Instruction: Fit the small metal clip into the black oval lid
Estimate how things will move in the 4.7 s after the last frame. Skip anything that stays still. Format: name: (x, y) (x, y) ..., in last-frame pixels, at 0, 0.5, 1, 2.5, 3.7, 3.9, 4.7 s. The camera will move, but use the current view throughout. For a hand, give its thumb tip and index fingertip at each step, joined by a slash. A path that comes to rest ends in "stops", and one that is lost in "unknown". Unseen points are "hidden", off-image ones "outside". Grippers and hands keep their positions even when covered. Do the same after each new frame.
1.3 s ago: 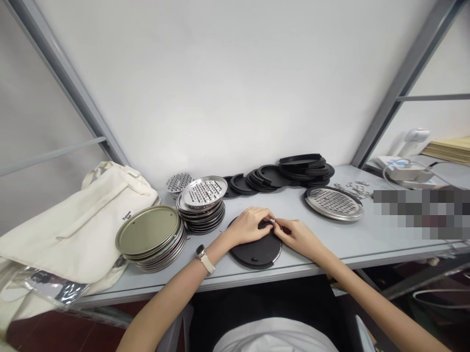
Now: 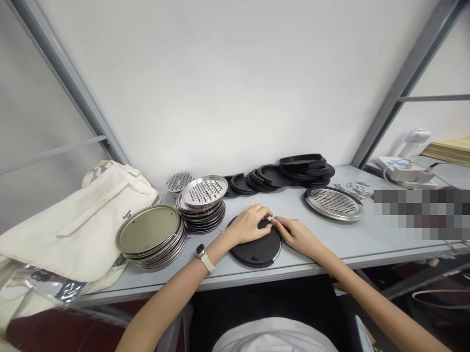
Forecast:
right hand: (274, 222)/(272, 231) (274, 222)/(272, 231) (273, 222)/(273, 232) (274, 223)/(274, 231) (276, 223)/(278, 233) (277, 222)/(282, 233) (274, 223)/(277, 232)

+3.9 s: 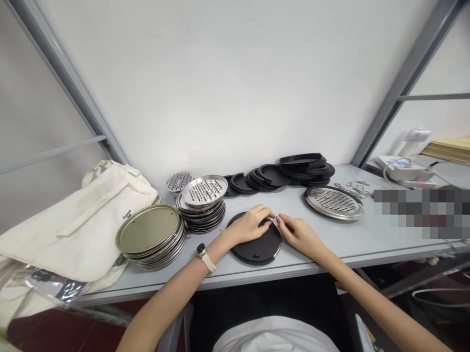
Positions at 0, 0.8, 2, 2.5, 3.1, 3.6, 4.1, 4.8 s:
right hand: (277, 221)/(282, 232) (275, 222)/(277, 232) (275, 222)/(271, 227) (275, 222)/(272, 227) (274, 220)/(273, 228) (274, 218)/(267, 222) (274, 221)/(275, 229) (274, 221)/(274, 229)

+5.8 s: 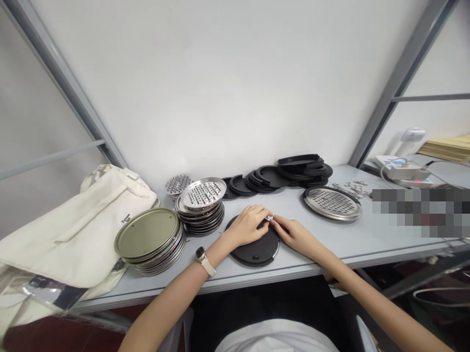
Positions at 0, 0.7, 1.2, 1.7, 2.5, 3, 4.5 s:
right hand: (273, 223)/(268, 226) (273, 224)/(276, 232) (274, 224)/(276, 233) (274, 224)/(278, 233) (273, 223)/(274, 232) (273, 224)/(274, 232) (275, 221)/(275, 219)

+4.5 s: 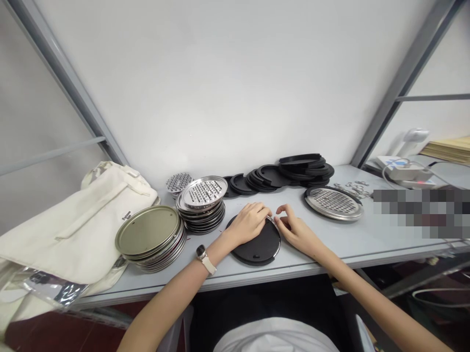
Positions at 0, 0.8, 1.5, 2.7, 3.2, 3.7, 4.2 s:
right hand: (276, 220)/(276, 218) (274, 223)/(274, 225) (274, 221)/(276, 229) (274, 221)/(278, 229) (274, 222)/(279, 229) stops

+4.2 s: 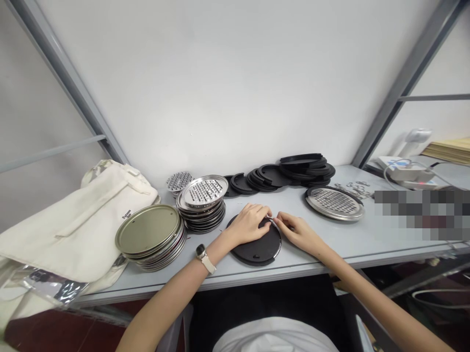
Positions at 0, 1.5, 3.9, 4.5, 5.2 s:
left hand: (269, 223)/(271, 220) (267, 218)/(269, 218) (262, 214)/(270, 216) (263, 211)/(270, 213) (262, 215)/(267, 218)
right hand: (275, 220)/(283, 230) (274, 223)/(277, 232) outside (276, 219)/(274, 222) (273, 220)/(273, 226)

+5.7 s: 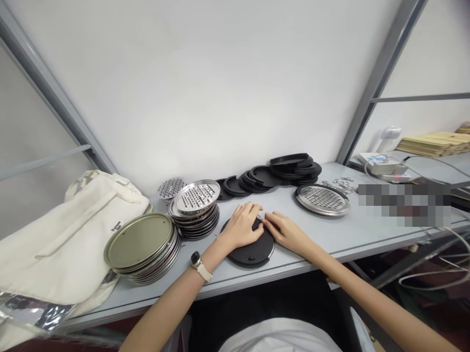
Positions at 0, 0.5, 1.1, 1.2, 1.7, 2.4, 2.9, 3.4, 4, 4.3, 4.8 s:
black oval lid: (248, 242) (248, 242) (249, 243) (248, 242) (249, 241) (249, 236) (246, 236) (247, 238) (246, 232) stops

